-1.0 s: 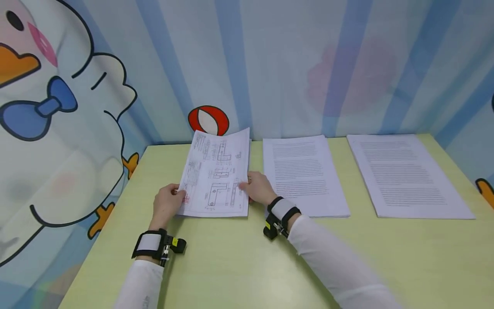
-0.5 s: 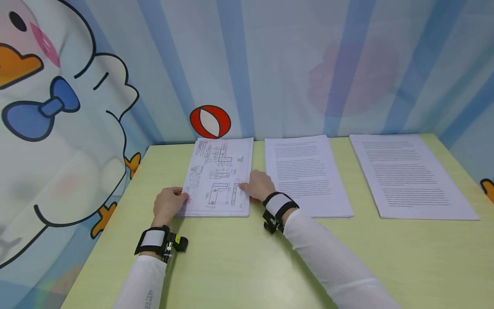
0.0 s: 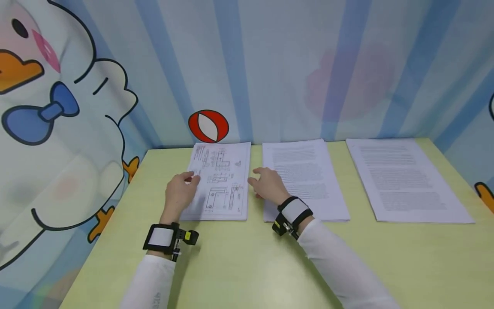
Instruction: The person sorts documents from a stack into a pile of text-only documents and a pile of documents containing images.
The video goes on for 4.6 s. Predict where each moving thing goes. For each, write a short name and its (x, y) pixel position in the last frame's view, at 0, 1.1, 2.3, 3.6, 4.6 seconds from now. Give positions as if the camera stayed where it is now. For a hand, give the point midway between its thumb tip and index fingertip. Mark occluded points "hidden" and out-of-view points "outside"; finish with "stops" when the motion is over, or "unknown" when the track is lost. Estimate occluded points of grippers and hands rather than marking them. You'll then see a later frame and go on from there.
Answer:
text-only printed sheet: (404, 178) (404, 178) (399, 176) (366, 163) (301, 175)
left hand: (199, 173) (319, 177) (355, 187) (331, 177) (268, 187)
right hand: (251, 173) (357, 165) (408, 180) (378, 174) (327, 175)

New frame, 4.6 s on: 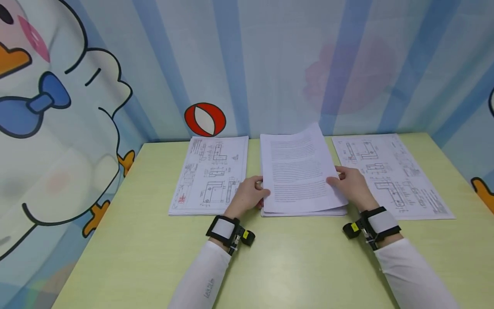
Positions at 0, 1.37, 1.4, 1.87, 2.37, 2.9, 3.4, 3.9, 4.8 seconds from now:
technical drawing sheet: (385, 174) (385, 174) (385, 174) (389, 173) (394, 173) (395, 174) (385, 173) (387, 165) (282, 144)
left hand: (266, 182) (326, 174) (330, 175) (353, 182) unknown
right hand: (325, 171) (374, 161) (378, 161) (404, 173) (403, 172) (401, 172) (394, 170) (377, 162) (291, 148)

